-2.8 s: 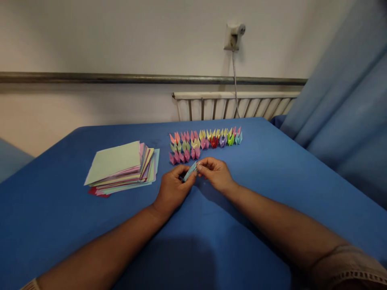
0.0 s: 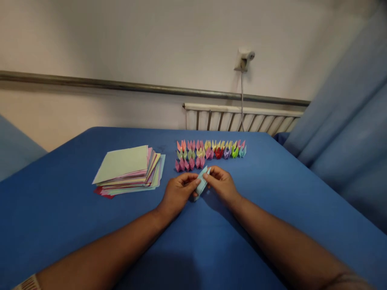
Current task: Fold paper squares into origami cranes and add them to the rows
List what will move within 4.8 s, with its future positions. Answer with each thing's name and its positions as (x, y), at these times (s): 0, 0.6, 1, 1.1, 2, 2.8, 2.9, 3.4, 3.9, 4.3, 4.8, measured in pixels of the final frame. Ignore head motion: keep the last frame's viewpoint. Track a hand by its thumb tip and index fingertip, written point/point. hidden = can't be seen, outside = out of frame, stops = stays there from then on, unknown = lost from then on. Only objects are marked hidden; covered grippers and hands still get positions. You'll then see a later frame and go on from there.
left hand: (202, 181)/(201, 179) (199, 179)/(194, 180) (201, 181)/(197, 179) (200, 180)/(197, 180) (200, 184)/(199, 186) (205, 184)/(202, 185) (205, 184)/(202, 188) (203, 182)/(200, 186) (203, 182)/(200, 186) (200, 179)/(197, 182) (200, 179)/(197, 181)
right hand: (204, 174)/(206, 177) (198, 180)/(200, 181) (200, 179)/(201, 183) (200, 180)/(201, 182) (202, 178)/(205, 180) (208, 174)/(210, 178) (210, 172)/(210, 179) (203, 177)/(206, 181) (212, 167)/(209, 179) (199, 179)/(204, 185) (202, 176)/(204, 184)

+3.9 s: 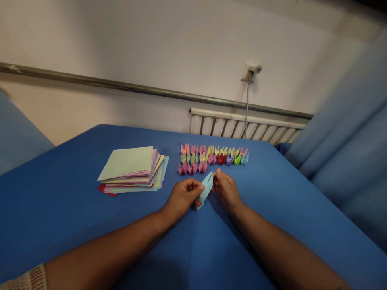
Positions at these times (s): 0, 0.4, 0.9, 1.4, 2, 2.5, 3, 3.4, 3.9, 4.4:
light blue origami crane: (206, 189) (202, 185) (201, 186) (202, 186) (201, 184) (199, 182) (200, 182) (203, 185) (204, 189) (203, 185)
left hand: (206, 186)/(203, 190) (203, 183)/(200, 186) (203, 183)/(200, 184) (203, 183)/(200, 185) (203, 183)/(200, 185) (200, 181)/(198, 183) (201, 180)/(200, 183) (202, 180)/(202, 183) (206, 186)/(204, 188) (205, 183)/(202, 183)
right hand: (216, 172)/(212, 183) (202, 183)/(206, 189) (205, 180)/(206, 188) (203, 184)/(206, 189) (203, 183)/(205, 188) (204, 181)/(206, 182) (206, 180)/(205, 184) (209, 179)/(207, 183) (205, 182)/(208, 184) (204, 182)/(208, 185)

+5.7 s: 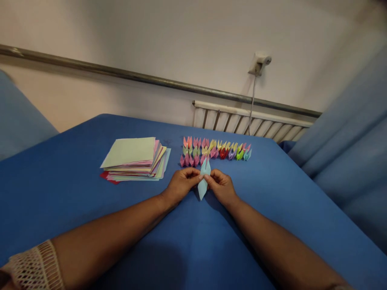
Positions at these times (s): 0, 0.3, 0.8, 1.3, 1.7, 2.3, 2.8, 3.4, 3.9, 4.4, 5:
light blue origami crane: (204, 178) (206, 179) (205, 185) (206, 187) (206, 186) (205, 183) (205, 184) (204, 186) (202, 190) stops
left hand: (205, 176)/(203, 178) (206, 179)/(201, 175) (201, 171)/(201, 170) (200, 170)/(199, 171) (200, 169)/(199, 173) (201, 171)/(198, 171) (201, 171)/(199, 174) (201, 170)/(200, 170) (199, 169)/(198, 174) (202, 172)/(200, 173) (201, 174)/(198, 179)
right hand: (205, 177)/(207, 182) (204, 176)/(205, 179) (202, 180)/(203, 183) (201, 183)/(203, 185) (201, 183)/(203, 186) (203, 180)/(206, 188) (202, 180)/(206, 188) (201, 182)/(205, 189) stops

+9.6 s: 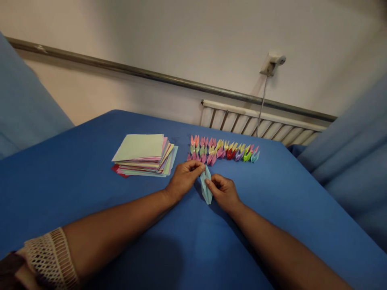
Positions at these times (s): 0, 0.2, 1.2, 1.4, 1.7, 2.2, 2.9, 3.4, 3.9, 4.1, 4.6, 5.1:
light blue origami crane: (206, 184) (207, 183) (210, 176) (212, 176) (211, 179) (209, 179) (211, 181) (210, 185) (212, 181) (211, 179) (213, 175) (208, 174)
left hand: (206, 166)/(206, 171) (209, 168)/(208, 171) (209, 175)/(203, 171) (211, 176)/(210, 173) (211, 175)/(211, 173) (211, 174)/(208, 174) (213, 178)/(207, 171) (213, 177)/(209, 179) (214, 179)/(210, 172) (213, 177)/(206, 172) (211, 176)/(211, 173) (209, 171)/(207, 176)
right hand: (206, 181)/(209, 189) (208, 180)/(211, 187) (213, 174)/(217, 173) (215, 174)/(219, 168) (216, 173)/(213, 171) (213, 178)/(213, 174) (213, 176)/(214, 177) (214, 174)/(216, 184) (218, 170)/(218, 183) (214, 173)/(215, 180) (213, 177)/(215, 179) (214, 178)/(209, 174)

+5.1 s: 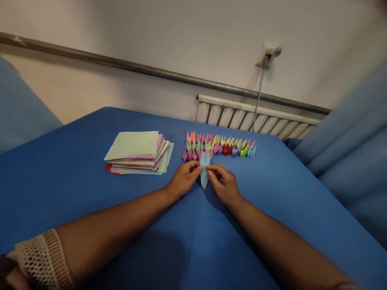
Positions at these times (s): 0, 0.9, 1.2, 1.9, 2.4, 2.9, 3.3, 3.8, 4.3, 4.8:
light blue origami crane: (204, 170) (205, 168) (207, 162) (207, 164) (208, 168) (208, 168) (205, 163) (204, 165) (205, 163) (209, 164)
left hand: (205, 167)/(204, 172) (202, 167)/(206, 167) (206, 169)/(204, 170) (207, 170)/(202, 172) (208, 169)/(204, 173) (211, 174)/(205, 173) (208, 171)/(206, 171) (206, 173)/(206, 173) (207, 170)/(203, 170) (210, 171)/(204, 170)
right hand: (210, 173)/(205, 170) (209, 175)/(205, 169) (209, 171)/(209, 170) (208, 171)/(210, 166) (209, 169)/(212, 175) (211, 167)/(212, 176) (212, 167)/(210, 172) (209, 171)/(209, 174) (208, 170)/(208, 170) (212, 167)/(211, 170)

